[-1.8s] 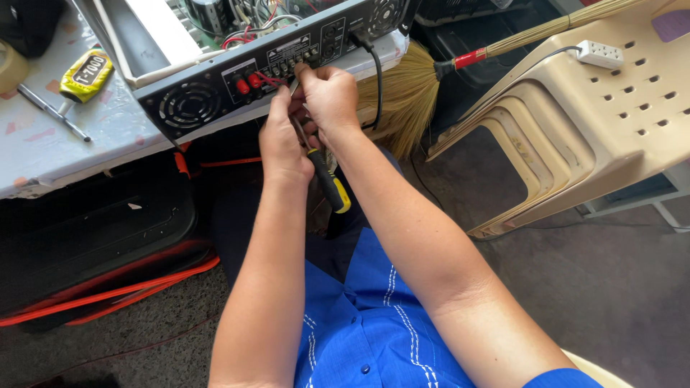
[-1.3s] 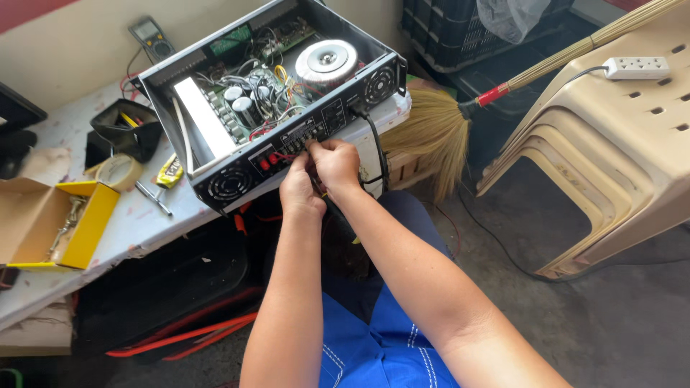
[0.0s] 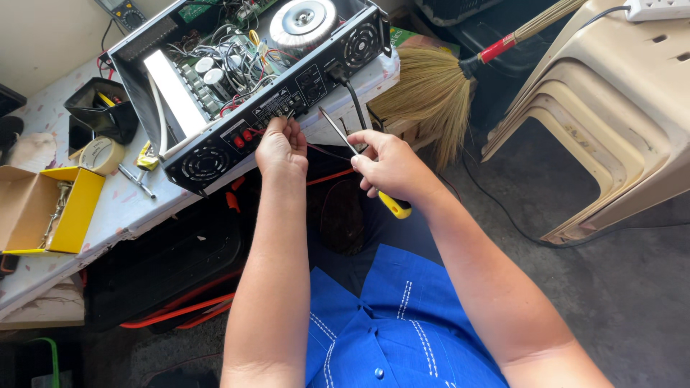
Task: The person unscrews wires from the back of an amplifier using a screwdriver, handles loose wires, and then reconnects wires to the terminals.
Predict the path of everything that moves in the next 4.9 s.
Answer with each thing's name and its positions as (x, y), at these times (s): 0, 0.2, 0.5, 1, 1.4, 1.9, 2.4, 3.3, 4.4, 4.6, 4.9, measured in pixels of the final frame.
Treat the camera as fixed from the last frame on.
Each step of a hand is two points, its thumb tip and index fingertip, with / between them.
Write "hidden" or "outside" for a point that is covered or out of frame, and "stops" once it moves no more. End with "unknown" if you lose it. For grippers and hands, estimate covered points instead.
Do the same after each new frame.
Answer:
screwdriver with black and yellow handle: (369, 170) (364, 165) (361, 165) (358, 165) (357, 159) (353, 157) (356, 165) (360, 157) (355, 163) (360, 159) (370, 165)
right hand: (356, 162)/(345, 146) (349, 159)/(338, 143) (344, 159)/(333, 144) (342, 158)/(329, 143) (348, 143)/(334, 134) (348, 142)/(334, 131) (349, 156)/(333, 137) (339, 152)/(330, 134) (328, 148)/(331, 145) (333, 138)/(329, 147) (343, 144)/(342, 148)

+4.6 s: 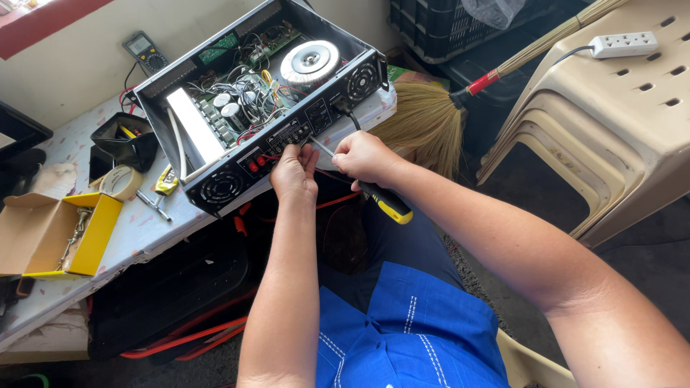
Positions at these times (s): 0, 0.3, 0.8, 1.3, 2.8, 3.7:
screwdriver with black and yellow handle: (361, 180) (370, 185) (370, 186) (339, 202) (205, 228) (214, 222)
metal tweezers: hidden hidden (309, 185) (280, 210) (149, 241) (85, 226)
left hand: (301, 145)/(295, 150) (304, 148)/(297, 154) (318, 178)/(310, 191) (272, 218)/(279, 224) (176, 230)/(170, 245) (125, 207)/(111, 228)
right hand: (337, 161)/(333, 170) (346, 167)/(344, 171) (337, 179)/(330, 158) (309, 200)/(303, 191) (184, 234)/(169, 228) (191, 227)/(187, 226)

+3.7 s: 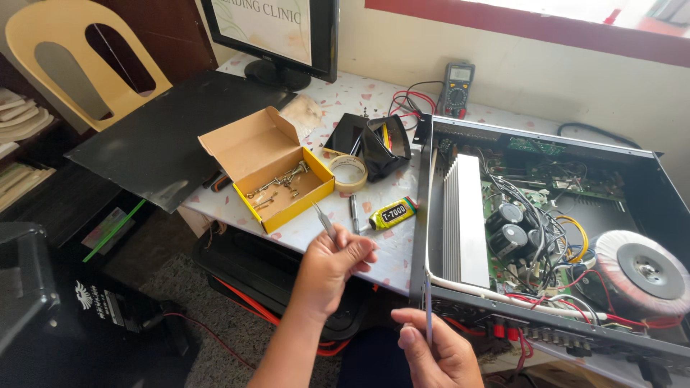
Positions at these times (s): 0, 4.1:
metal tweezers: (328, 225) (396, 78)
left hand: (370, 243)/(343, 247) (396, 95)/(389, 95)

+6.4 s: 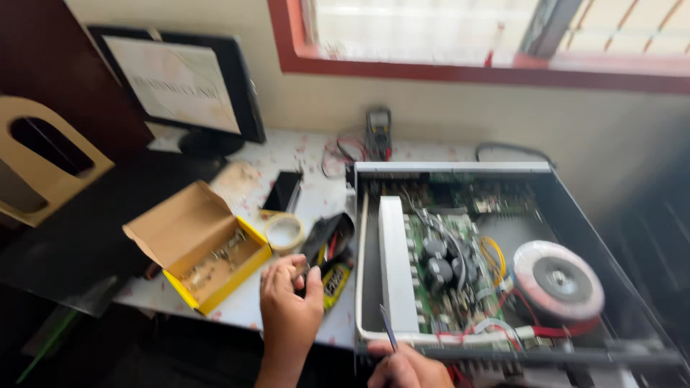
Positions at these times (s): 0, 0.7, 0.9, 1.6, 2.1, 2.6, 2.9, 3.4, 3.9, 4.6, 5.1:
black tool pouch: (329, 241) (326, 304) stops
left hand: (314, 272)/(302, 288) outside outside outside outside outside outside outside outside outside outside

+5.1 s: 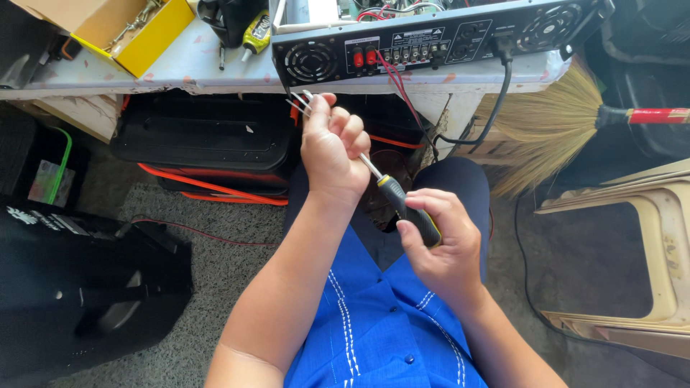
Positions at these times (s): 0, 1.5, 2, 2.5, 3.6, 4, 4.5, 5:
screwdriver with black and yellow handle: (383, 180) hidden (435, 177) (440, 159) (434, 149) (431, 153) (439, 157) (445, 152)
metal tweezers: (303, 106) (179, 45) (194, 40) stops
left hand: (318, 98)/(331, 101) (182, 58)/(174, 35) (422, 117)/(429, 109) (435, 90)/(441, 74) (443, 89)/(438, 75) (434, 87)/(434, 92) (444, 91)/(444, 89) (442, 89)/(443, 88)

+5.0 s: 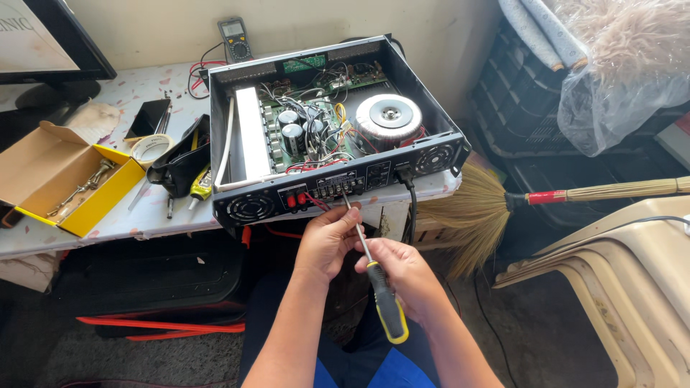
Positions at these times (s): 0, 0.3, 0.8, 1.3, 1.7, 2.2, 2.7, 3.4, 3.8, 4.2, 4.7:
screwdriver with black and yellow handle: (371, 264) (365, 263) (368, 267) (371, 265) (350, 270) (365, 271) (366, 268) (359, 270) (360, 272) (366, 270) (368, 271)
left hand: (358, 212)/(359, 209) (351, 209)/(356, 202) (349, 208)/(356, 200) (349, 206)/(354, 199) (345, 203)/(350, 202) (347, 208)/(348, 200) (349, 205)/(348, 201) (348, 203)/(350, 203) (349, 204)/(351, 202) (342, 195)/(344, 197) (343, 192)/(342, 199)
right hand: (370, 247)/(356, 248) (361, 249)/(356, 253) (358, 248)/(359, 257) (357, 248)/(362, 253) (362, 241)/(351, 246) (356, 251)/(354, 254) stops

